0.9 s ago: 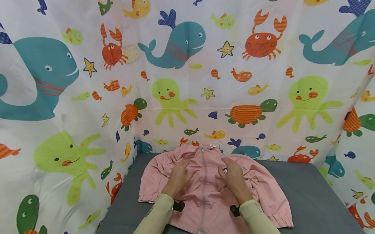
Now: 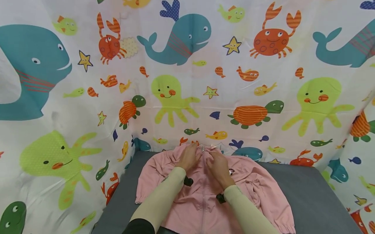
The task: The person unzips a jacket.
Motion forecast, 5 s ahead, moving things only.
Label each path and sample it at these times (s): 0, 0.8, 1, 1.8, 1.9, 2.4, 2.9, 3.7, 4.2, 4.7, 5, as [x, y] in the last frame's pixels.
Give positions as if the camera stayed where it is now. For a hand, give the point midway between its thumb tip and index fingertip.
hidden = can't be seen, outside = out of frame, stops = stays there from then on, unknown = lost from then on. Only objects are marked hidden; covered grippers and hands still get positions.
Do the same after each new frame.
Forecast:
left hand: [201, 148] [201, 150] [202, 149] [200, 151] [200, 150] [202, 146] [199, 135] [196, 123] [194, 120] [193, 122] [194, 124]
right hand: [209, 154] [204, 151] [203, 151] [204, 155] [205, 156] [208, 165] [209, 185] [208, 232] unknown

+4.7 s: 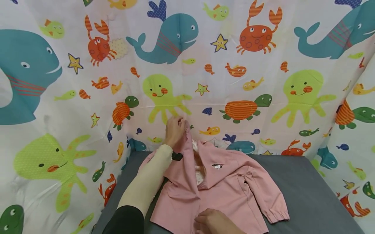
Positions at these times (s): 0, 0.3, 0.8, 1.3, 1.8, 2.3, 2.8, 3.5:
left hand: [186, 119] [187, 122] [190, 131] [194, 140] [191, 158] [193, 172] [194, 186] [194, 202]

